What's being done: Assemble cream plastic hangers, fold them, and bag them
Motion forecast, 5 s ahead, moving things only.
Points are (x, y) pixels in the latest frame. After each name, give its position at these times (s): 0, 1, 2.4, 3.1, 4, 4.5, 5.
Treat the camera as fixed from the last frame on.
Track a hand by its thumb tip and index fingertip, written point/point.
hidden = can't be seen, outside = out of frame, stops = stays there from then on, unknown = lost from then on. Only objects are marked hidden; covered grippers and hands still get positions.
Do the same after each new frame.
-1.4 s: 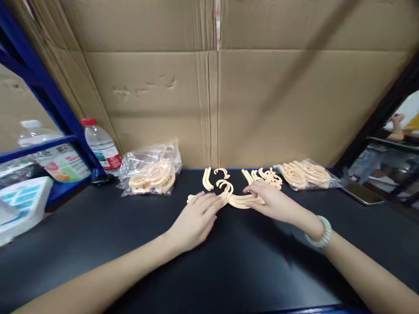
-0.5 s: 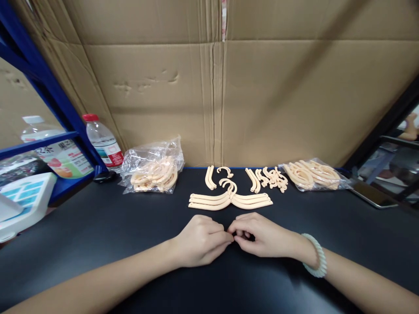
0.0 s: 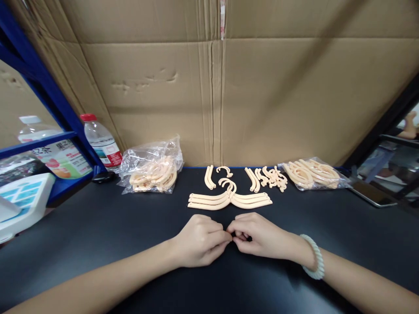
cream curved hanger arm: (206, 180) (206, 180) (206, 180) (206, 179) (212, 203) (216, 203) (209, 207)
cream hanger hook: (225, 167) (225, 167) (225, 167) (224, 169) (243, 174) (242, 186) (241, 191)
left hand: (227, 240)/(231, 242) (227, 244)/(235, 242) (209, 206)/(216, 205) (192, 186)/(209, 182) (218, 202)/(222, 203) (227, 214)/(206, 207) (227, 214)/(216, 210)
right hand: (238, 240)/(235, 244) (236, 236)/(231, 246) (235, 212)/(231, 219) (226, 169)/(230, 170) (236, 192)/(239, 197) (232, 205)/(234, 208) (236, 208)/(236, 208)

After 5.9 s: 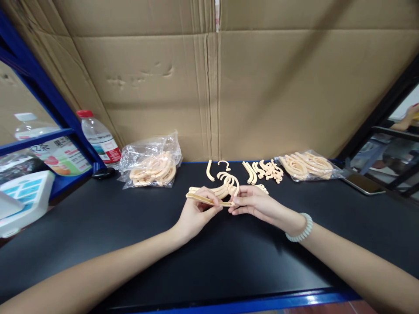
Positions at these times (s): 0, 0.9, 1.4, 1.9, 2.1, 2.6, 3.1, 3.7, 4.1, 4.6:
cream curved hanger arm: (208, 201) (209, 201) (206, 202) (208, 203) (208, 203) (207, 198) (209, 196) (210, 193) (209, 192) (205, 190)
cream hanger hook: (237, 183) (237, 185) (237, 183) (236, 186) (236, 186) (236, 184) (237, 186) (231, 184) (230, 183) (219, 184)
cream curved hanger arm: (249, 173) (249, 173) (249, 173) (249, 173) (249, 173) (249, 173) (249, 173) (249, 170) (252, 169) (240, 172)
left hand: (224, 206)/(218, 208) (225, 207)/(219, 208) (222, 206)/(219, 208) (224, 208)/(221, 211) (224, 209)/(221, 211) (224, 205)/(214, 203) (229, 207)/(220, 196) (231, 206)/(222, 200) (230, 205)/(221, 200) (228, 205)/(218, 199)
right hand: (231, 201)/(233, 201) (229, 203)/(234, 203) (231, 202)/(235, 202) (229, 206)/(237, 205) (227, 205)/(236, 205) (228, 200)/(228, 199) (226, 199)/(229, 204) (251, 180)/(246, 182) (250, 168)/(245, 170) (245, 181)/(247, 168)

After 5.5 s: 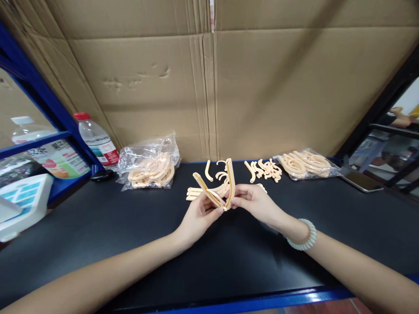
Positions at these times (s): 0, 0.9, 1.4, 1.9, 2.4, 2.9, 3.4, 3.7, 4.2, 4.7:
cream curved hanger arm: (208, 193) (207, 191) (197, 182) (202, 186) (207, 204) (209, 202) (210, 200) stops
cream hanger hook: hidden (218, 184) (215, 172) (228, 163) (229, 179) stops
cream curved hanger arm: (232, 185) (231, 185) (243, 187) (248, 186) (246, 203) (247, 201) (247, 198) stops
left hand: (228, 210)/(221, 202) (227, 209)/(221, 199) (217, 194)/(210, 190) (195, 184)/(192, 181) (200, 203)/(196, 202) (200, 201)/(199, 201) (200, 199)/(201, 198) (202, 200)/(205, 196) stops
right hand: (228, 201)/(223, 198) (226, 204)/(228, 203) (236, 193)/(238, 190) (253, 188)/(255, 187) (253, 201)/(256, 201) (254, 200)/(256, 199) (255, 196)/(257, 196) (257, 195)/(258, 193) (262, 195)/(255, 182) (262, 193)/(257, 183)

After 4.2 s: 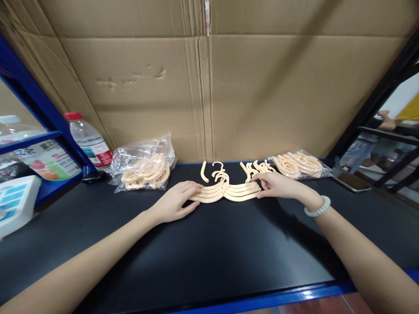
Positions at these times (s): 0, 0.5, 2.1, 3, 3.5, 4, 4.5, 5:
cream curved hanger arm: (203, 172) (203, 172) (203, 172) (200, 168) (198, 166) (200, 192) (202, 202) (203, 206)
cream hanger hook: (219, 163) (219, 163) (219, 163) (220, 164) (234, 153) (236, 173) (230, 183) (231, 189)
left hand: (198, 203)/(203, 196) (198, 201)/(201, 197) (191, 181)/(193, 180) unknown
right hand: (257, 196)/(250, 183) (256, 194)/(252, 184) (252, 170)/(255, 170) (222, 165)/(225, 163) (233, 160)/(239, 166) (229, 194)/(231, 192) (227, 199)/(223, 201) (225, 202)/(229, 205)

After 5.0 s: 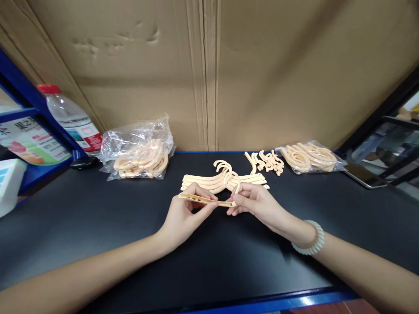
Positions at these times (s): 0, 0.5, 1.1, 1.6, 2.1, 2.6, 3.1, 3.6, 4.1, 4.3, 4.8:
cream curved hanger arm: (205, 201) (205, 202) (205, 202) (203, 197) (203, 192) (195, 188) (191, 189) (190, 188) (188, 189) (188, 192) (189, 196)
cream hanger hook: (238, 183) (238, 182) (239, 182) (243, 177) (234, 182) (238, 180) (228, 179) (226, 176) (219, 177) hidden hidden
cream curved hanger arm: (252, 162) (252, 162) (252, 162) (252, 162) (252, 162) (251, 162) (252, 162) (247, 166) (232, 171) (237, 171) (240, 182)
left hand: (218, 203)/(210, 204) (219, 205)/(211, 206) (219, 205)/(213, 207) (216, 197)/(211, 197) (228, 206)/(216, 199) (220, 200)/(216, 196) (219, 199)/(216, 195) (218, 199)/(212, 195) (219, 201)/(214, 196) (221, 204)/(216, 200) (223, 213)/(219, 209)
right hand: (230, 197)/(233, 199) (228, 198)/(235, 202) (229, 198)/(235, 202) (230, 194)/(233, 196) (223, 199)/(228, 203) (259, 166)/(250, 169) (254, 168)/(250, 172) (255, 168)/(250, 165) (241, 186)/(238, 182) (235, 195)/(238, 181) (227, 202)/(225, 199)

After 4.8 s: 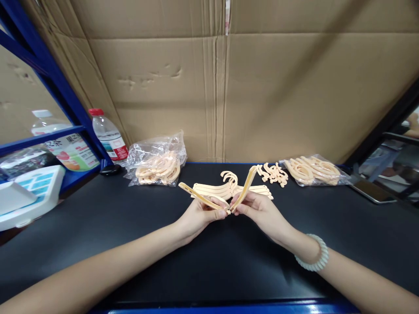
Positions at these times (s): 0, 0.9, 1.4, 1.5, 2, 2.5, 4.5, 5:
cream plastic hanger: (232, 192) (232, 192) (232, 192) (232, 192) (232, 192) (232, 192) (228, 178) (228, 180)
cream plastic hanger: (232, 189) (232, 189) (232, 189) (232, 189) (232, 189) (232, 189) (229, 174) (228, 177)
cream plastic hanger: (232, 185) (232, 185) (232, 185) (232, 185) (232, 185) (232, 185) (230, 171) (229, 174)
cream curved hanger arm: (252, 200) (252, 200) (252, 200) (252, 200) (252, 200) (252, 200) (248, 185) (249, 188)
cream curved hanger arm: (202, 199) (202, 198) (208, 189) (208, 188) (212, 207) (213, 204) hidden hidden
cream hanger hook: hidden (225, 189) (234, 169) (243, 171) (238, 186) (235, 184) hidden hidden
cream curved hanger arm: (245, 189) (242, 193) (258, 189) (259, 189) (255, 207) (253, 205) (248, 190) (249, 192)
left hand: (231, 215)/(227, 212) (230, 210)/(225, 207) (207, 187)/(202, 184) (203, 188)/(199, 185) (198, 202)/(195, 202) (196, 197)/(194, 199) (223, 187)/(223, 174) (221, 189)/(221, 173)
right hand: (234, 206)/(232, 204) (229, 211)/(228, 206) (262, 192)/(263, 188) (265, 194)/(265, 189) (259, 209)/(260, 205) (262, 203)/(262, 202) unknown

